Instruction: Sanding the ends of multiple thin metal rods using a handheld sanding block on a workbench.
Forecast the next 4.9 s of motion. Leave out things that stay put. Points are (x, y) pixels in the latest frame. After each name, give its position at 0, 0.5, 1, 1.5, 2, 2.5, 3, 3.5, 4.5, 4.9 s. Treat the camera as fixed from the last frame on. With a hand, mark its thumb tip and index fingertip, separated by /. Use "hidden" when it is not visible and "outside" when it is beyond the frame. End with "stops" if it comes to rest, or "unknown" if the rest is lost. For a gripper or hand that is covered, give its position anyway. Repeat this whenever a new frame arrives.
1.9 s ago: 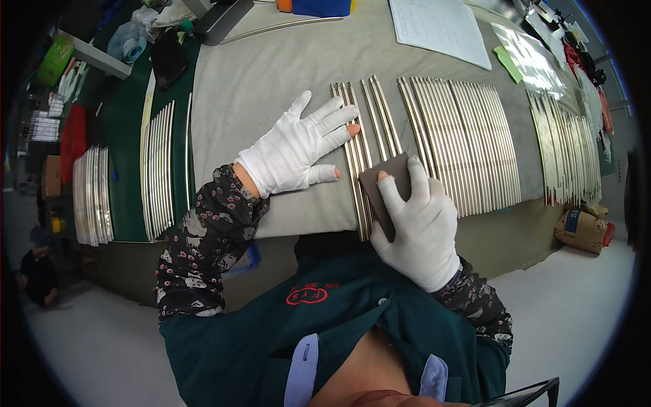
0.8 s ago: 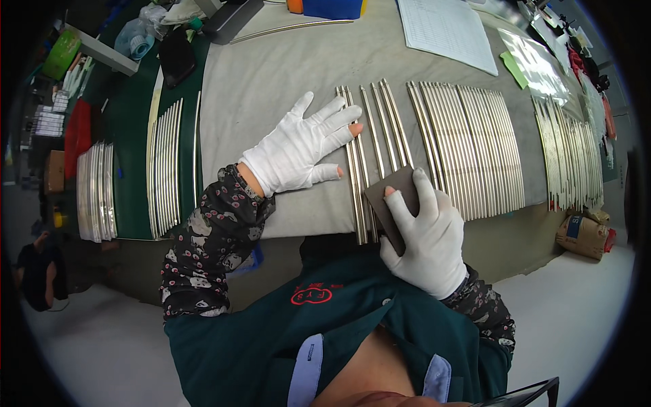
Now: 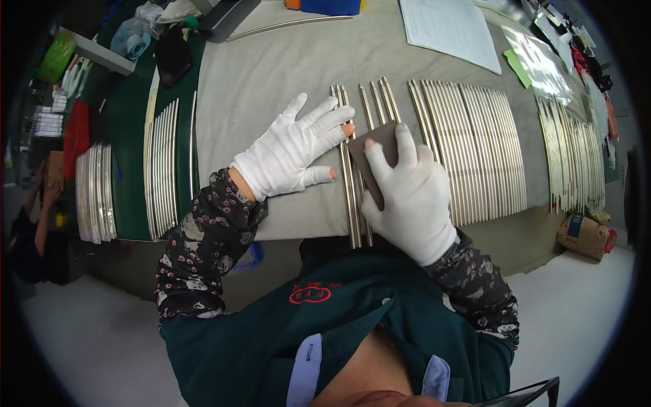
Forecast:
dark brown sanding block: (377, 160) (391, 208) (384, 202) (371, 151) (382, 205) (374, 192) (389, 199) (361, 188) (506, 236) (427, 248)
bunch of thin metal rods: (350, 166) (356, 162) (352, 163) (350, 163) (349, 162) (347, 159) (348, 160) (345, 158) (447, 154) (446, 154)
left hand: (338, 182)/(352, 127) (334, 169)/(348, 121) (339, 179)/(350, 125) (337, 179)/(353, 125) (326, 179)/(350, 127) (328, 178)/(344, 124) (330, 176)/(349, 121) (325, 164)/(343, 118) (427, 130)/(439, 81) (396, 105)/(406, 73)
right hand: (373, 191)/(375, 144) (391, 244)/(384, 200) (380, 235)/(379, 189) (366, 180)/(370, 133) (382, 241)/(379, 194) (374, 221)/(368, 176) (389, 235)/(384, 189) (362, 222)/(355, 176) (488, 255)/(520, 220) (432, 258)/(426, 257)

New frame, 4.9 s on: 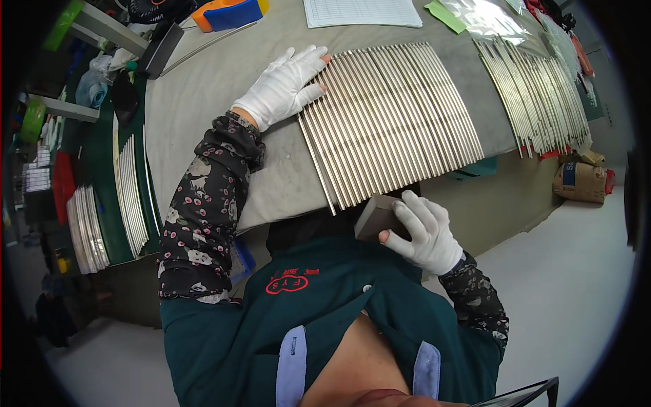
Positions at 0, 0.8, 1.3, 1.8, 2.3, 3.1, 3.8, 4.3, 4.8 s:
dark brown sanding block: (380, 220) (407, 204) (396, 197) (416, 209) (401, 199) (397, 193) (430, 222) (431, 221) (424, 220)
bunch of thin metal rods: (387, 122) (387, 122) (386, 124) (385, 123) (386, 126) (385, 125) (385, 125) (381, 123) (369, 126)
left hand: (322, 88)/(326, 56) (351, 105)/(340, 62) (355, 109)/(341, 62) (352, 108)/(338, 62) (349, 110)/(335, 64) unknown
right hand: (393, 230)/(377, 229) (394, 236)/(405, 185) (386, 225)/(388, 179) (403, 243)/(405, 194) (391, 226)/(393, 178) (387, 225)/(392, 175) (416, 254)/(425, 207) (417, 252)/(431, 205) unknown

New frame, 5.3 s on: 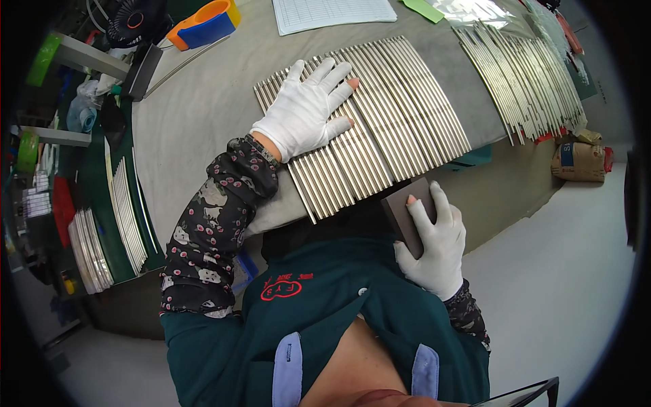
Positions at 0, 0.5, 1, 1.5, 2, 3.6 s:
dark brown sanding block: (412, 216) (411, 217) (398, 210) (418, 236) (427, 222) (457, 156)
bunch of thin metal rods: (367, 121) (367, 121) (365, 123) (369, 124) (370, 121) (421, 118)
left hand: (345, 121)/(352, 78) (346, 120)/(352, 78) (343, 122)/(349, 80) (353, 125)/(356, 78) (345, 167)/(352, 156) (433, 194)/(435, 182)
right hand: (402, 245)/(410, 199) (401, 247)/(409, 200) (389, 240)/(394, 194) (412, 261)/(413, 222) (416, 248)/(427, 207) (448, 167)/(471, 139)

